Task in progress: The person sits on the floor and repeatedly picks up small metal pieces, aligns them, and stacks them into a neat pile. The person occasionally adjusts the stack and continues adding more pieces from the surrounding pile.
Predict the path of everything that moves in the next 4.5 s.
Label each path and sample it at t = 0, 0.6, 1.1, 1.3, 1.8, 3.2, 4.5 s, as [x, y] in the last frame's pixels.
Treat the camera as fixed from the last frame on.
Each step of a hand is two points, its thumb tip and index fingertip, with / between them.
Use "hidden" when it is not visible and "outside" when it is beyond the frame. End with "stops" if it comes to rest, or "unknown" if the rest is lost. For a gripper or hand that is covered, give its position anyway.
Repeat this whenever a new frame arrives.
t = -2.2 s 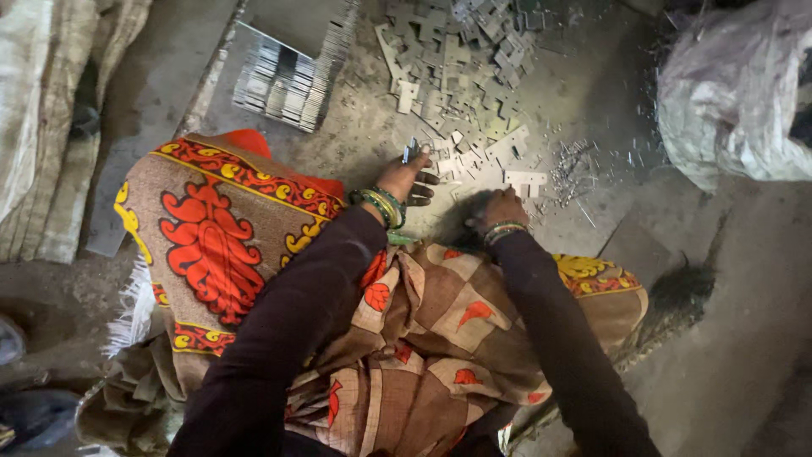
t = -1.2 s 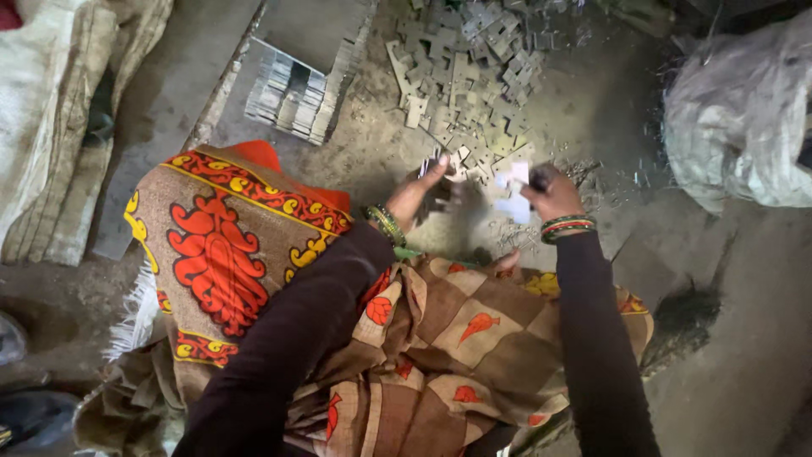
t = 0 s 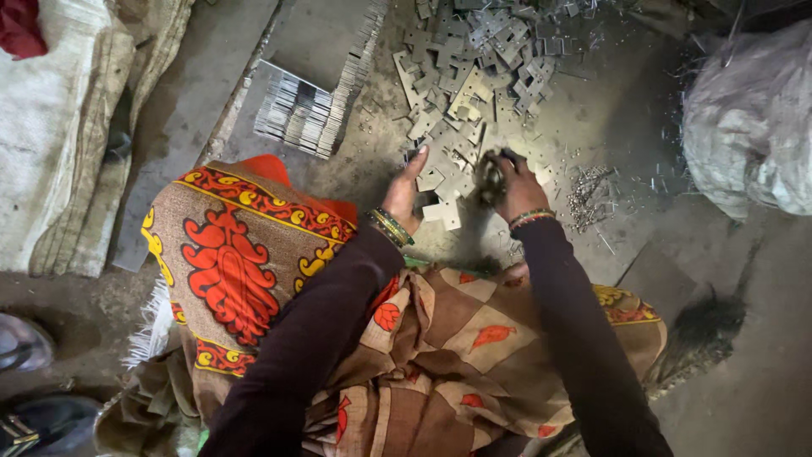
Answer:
bunch of notched metal plates: [417, 178] [421, 185] [397, 171] [401, 165] [395, 149] [378, 156] [434, 185]
notched metal plate: hidden [544, 178] [544, 178] [544, 178] [544, 178] [544, 178] [507, 187]
left hand: [423, 154]/[437, 153] [404, 148]/[424, 154] [372, 140]/[416, 138] [359, 143]/[410, 135] [381, 130]/[403, 130] [376, 133]/[396, 148] [425, 158]/[448, 169]
right hand: [494, 195]/[497, 156] [482, 179]/[478, 174] [448, 182]/[449, 173] [465, 140]/[470, 125] [452, 125]/[450, 99] [441, 116]/[434, 86] [510, 186]/[532, 184]

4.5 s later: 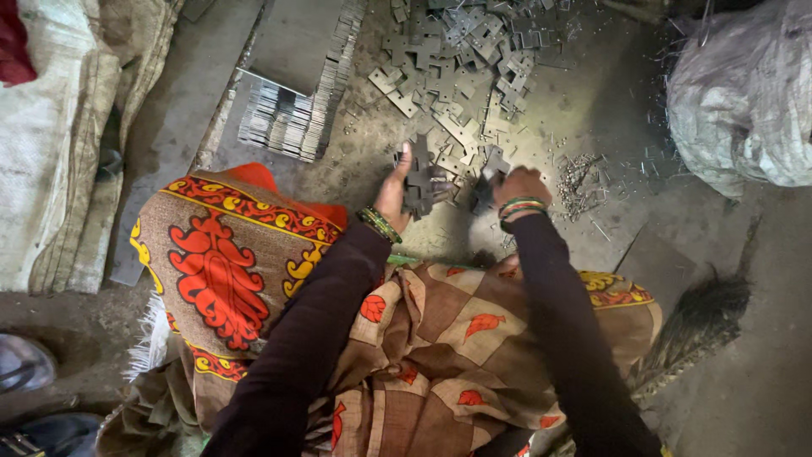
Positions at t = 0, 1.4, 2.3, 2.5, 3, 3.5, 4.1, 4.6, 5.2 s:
bunch of notched metal plates: [416, 176] [418, 181] [398, 172] [402, 173] [422, 180] [401, 166] [406, 173] [399, 173] [406, 170]
left hand: [405, 150]/[429, 160] [411, 152]/[435, 165] [395, 142]/[412, 153] [398, 143]/[414, 156] [412, 145]/[439, 158] [406, 145]/[420, 150] [403, 145]/[424, 150] [401, 146]/[417, 153] [408, 143]/[425, 154]
right hand: [494, 173]/[516, 169] [479, 216]/[500, 192] [506, 199]/[510, 186] [478, 205]/[485, 180] [481, 188]/[489, 176] [478, 189]/[492, 180] [544, 184]/[563, 175] [501, 202]/[510, 191] [495, 179]/[502, 163]

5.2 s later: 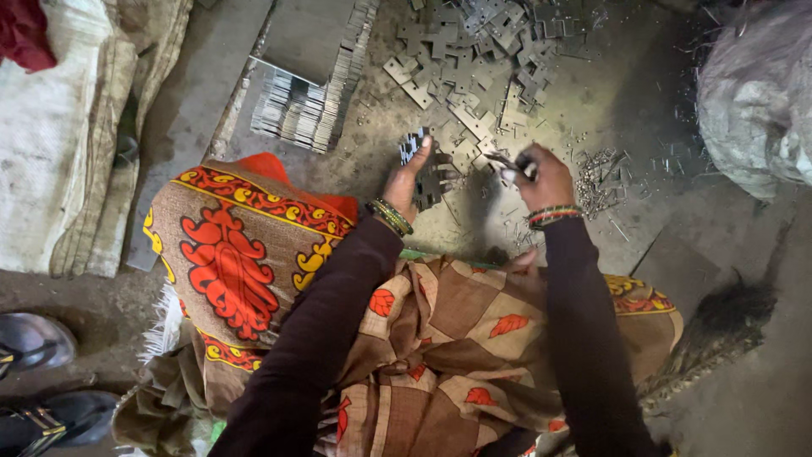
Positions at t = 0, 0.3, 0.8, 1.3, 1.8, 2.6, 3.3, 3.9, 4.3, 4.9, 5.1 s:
bunch of notched metal plates: [421, 168] [424, 166] [410, 154] [396, 152] [411, 152] [421, 176] [397, 145] [419, 162] [424, 167] [425, 171] [431, 172]
left hand: [424, 141]/[441, 151] [419, 140]/[446, 146] [399, 132]/[429, 136] [403, 132]/[412, 132] [419, 134]/[425, 132] [427, 155]/[440, 156] [396, 130]/[407, 126] [424, 146]/[432, 143] [425, 147]/[434, 148] [422, 143]/[435, 149] [420, 141]/[446, 148]
right hand: [513, 176]/[521, 160] [494, 170]/[509, 145] [467, 154]/[481, 134] [461, 158]/[472, 150] [510, 138]/[516, 126] [494, 196]/[509, 181] [439, 107]/[433, 67] [480, 170]/[474, 142] [496, 176]/[505, 154] [469, 186]/[462, 155] [496, 144]/[493, 110]

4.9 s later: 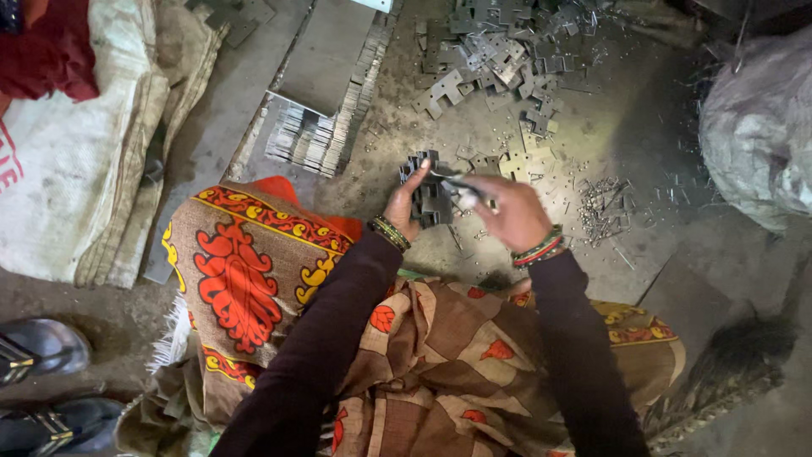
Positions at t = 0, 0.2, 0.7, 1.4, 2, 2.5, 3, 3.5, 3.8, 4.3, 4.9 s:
bunch of notched metal plates: [428, 189] [433, 190] [429, 183] [427, 183] [432, 186] [427, 179] [429, 176] stops
notched metal plate: hidden hidden hidden [468, 194] [468, 194] [468, 194] [468, 194] [468, 194] [501, 180] hidden hidden
left hand: [424, 163]/[437, 169] [422, 160]/[447, 168] [428, 164]/[450, 167] [430, 162]/[445, 161] [430, 163]/[447, 167] [433, 172]/[441, 168] [423, 158]/[439, 158] [407, 156]/[434, 153] [422, 158]/[438, 156] stops
right hand: [468, 202]/[461, 173] [493, 163]/[490, 132] [510, 173]/[522, 161] [537, 190]/[545, 179] [496, 188]/[507, 166] [501, 191]/[506, 181] [496, 176]/[502, 164] [510, 198]/[516, 169] [517, 180]/[523, 169] [488, 197]/[498, 188] [525, 184]/[548, 186]

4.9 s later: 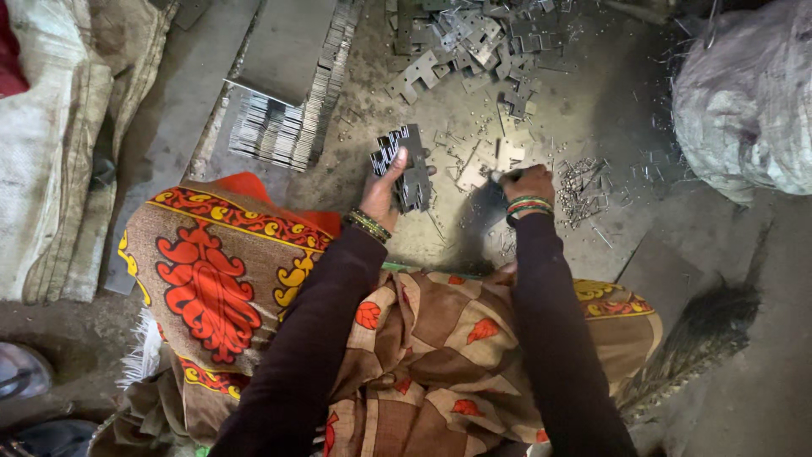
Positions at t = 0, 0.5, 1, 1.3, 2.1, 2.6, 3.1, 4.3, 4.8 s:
bunch of notched metal plates: [402, 166] [406, 165] [409, 168] [410, 176] [383, 183] [387, 176] [358, 170] [416, 182] [426, 174]
left hand: [402, 154]/[415, 150] [402, 154]/[411, 148] [400, 155]/[412, 150] [375, 159]/[406, 148] [352, 163]/[376, 153] [345, 158]/[372, 142] [321, 153]/[352, 142] [408, 211]/[388, 142] [417, 203]/[410, 146]
right hand: [504, 174]/[527, 175] [472, 183]/[463, 154] [488, 153]/[491, 144] [513, 140]/[538, 129] [471, 196]/[481, 195] [403, 204]/[412, 188] [519, 163]/[532, 158] [429, 208]/[431, 160] [424, 205]/[459, 155]

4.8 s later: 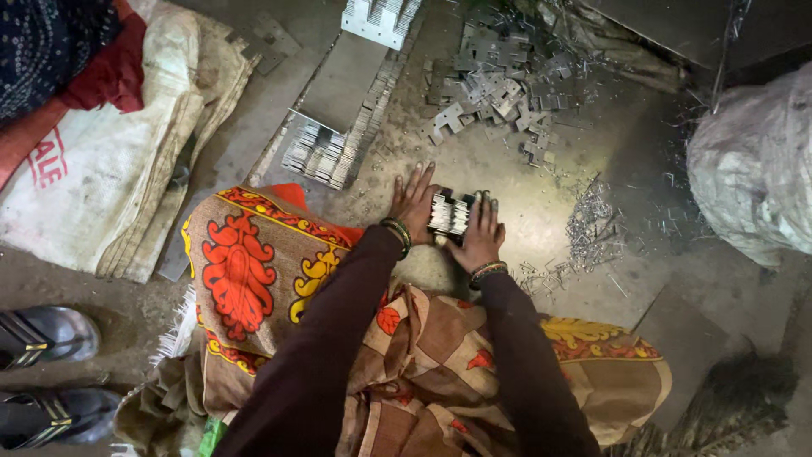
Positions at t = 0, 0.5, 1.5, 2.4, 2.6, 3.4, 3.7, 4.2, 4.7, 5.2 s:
bunch of notched metal plates: [449, 215] [445, 212] [368, 11] hidden hidden hidden hidden hidden hidden hidden
left hand: [439, 240]/[436, 188] [435, 232]/[430, 189] [348, 55]/outside [313, 275]/[279, 232] [317, 286]/[284, 247] [413, 249]/[424, 228] [408, 187]/[408, 173] [419, 179]/[423, 186] [411, 180]/[426, 188] [413, 182]/[427, 192]
right hand: [445, 244]/[480, 200] [450, 239]/[471, 195] [367, 47]/outside [357, 194]/[374, 169] [359, 194]/[373, 170] [472, 190]/[464, 166] [516, 190]/[513, 173] [467, 207]/[473, 201] [494, 239]/[484, 211] [508, 239]/[506, 221]

